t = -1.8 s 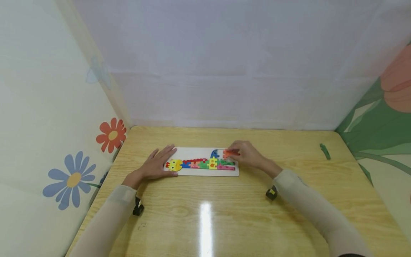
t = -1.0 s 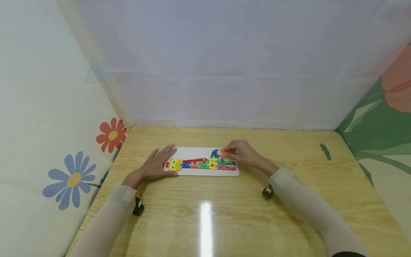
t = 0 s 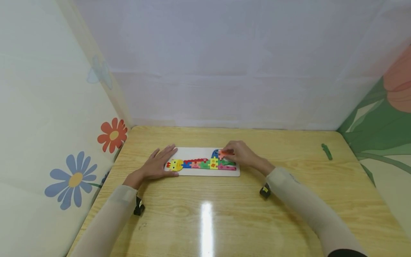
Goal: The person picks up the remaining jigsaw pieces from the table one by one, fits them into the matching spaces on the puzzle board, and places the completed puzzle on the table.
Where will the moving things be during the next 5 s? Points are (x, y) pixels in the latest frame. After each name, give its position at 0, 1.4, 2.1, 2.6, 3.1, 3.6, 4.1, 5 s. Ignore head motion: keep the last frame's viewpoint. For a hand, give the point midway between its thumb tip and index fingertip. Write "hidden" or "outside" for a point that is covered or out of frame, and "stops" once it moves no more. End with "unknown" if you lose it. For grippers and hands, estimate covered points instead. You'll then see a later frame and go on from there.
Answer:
right hand: (216, 155) (216, 156) (217, 157) (217, 157) (220, 156) (225, 154) (230, 154) (240, 156)

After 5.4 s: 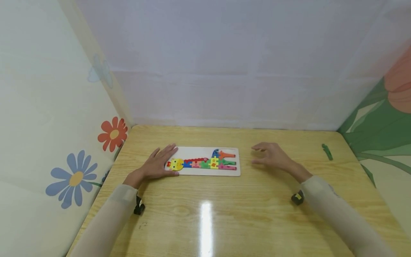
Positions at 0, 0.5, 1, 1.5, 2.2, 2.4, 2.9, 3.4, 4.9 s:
right hand: (245, 155) (250, 156) (257, 157) (261, 158) (269, 158) (271, 158) (276, 158) (281, 158) (298, 159)

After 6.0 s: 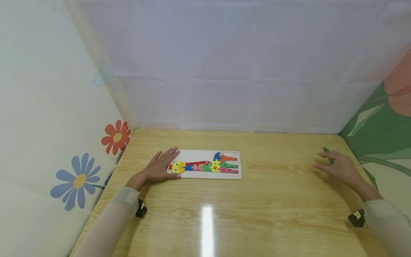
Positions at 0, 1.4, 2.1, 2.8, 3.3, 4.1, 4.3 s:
right hand: (309, 160) (320, 159) (319, 159) (319, 158) (316, 158) stops

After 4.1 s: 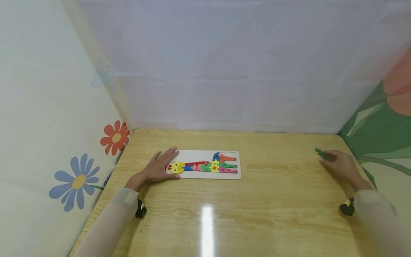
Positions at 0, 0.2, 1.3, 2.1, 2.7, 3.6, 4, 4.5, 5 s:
dark green slender puzzle piece: (322, 155) (322, 155) (317, 153) (316, 154) (314, 155) (312, 155) (310, 155) (305, 154) (303, 152)
right hand: (314, 156) (313, 156) (309, 155) (307, 155) (306, 156) (305, 156) (302, 156) (297, 155) (294, 153)

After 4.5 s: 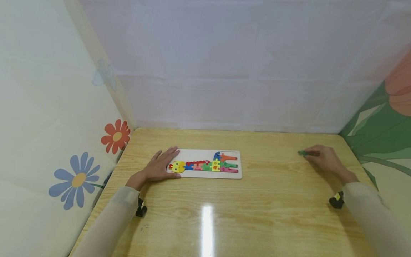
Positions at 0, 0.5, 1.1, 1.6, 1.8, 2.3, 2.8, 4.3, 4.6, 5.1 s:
dark green slender puzzle piece: (306, 153) (304, 152) (300, 150) (295, 150) (294, 149) (290, 149) (287, 149) (276, 149) (274, 149) (272, 147)
right hand: (298, 155) (295, 153) (291, 151) (288, 151) (286, 150) (283, 150) (280, 150) (269, 150) (267, 150) (264, 150)

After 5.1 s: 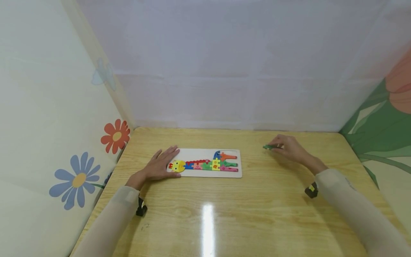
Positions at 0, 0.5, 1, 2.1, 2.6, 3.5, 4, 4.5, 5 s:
dark green slender puzzle piece: (272, 146) (268, 147) (265, 147) (260, 146) (258, 145) (253, 146) (250, 145) (247, 146) (244, 144)
right hand: (264, 149) (261, 148) (257, 148) (252, 148) (249, 147) (244, 147) (241, 148) (238, 147) (235, 146)

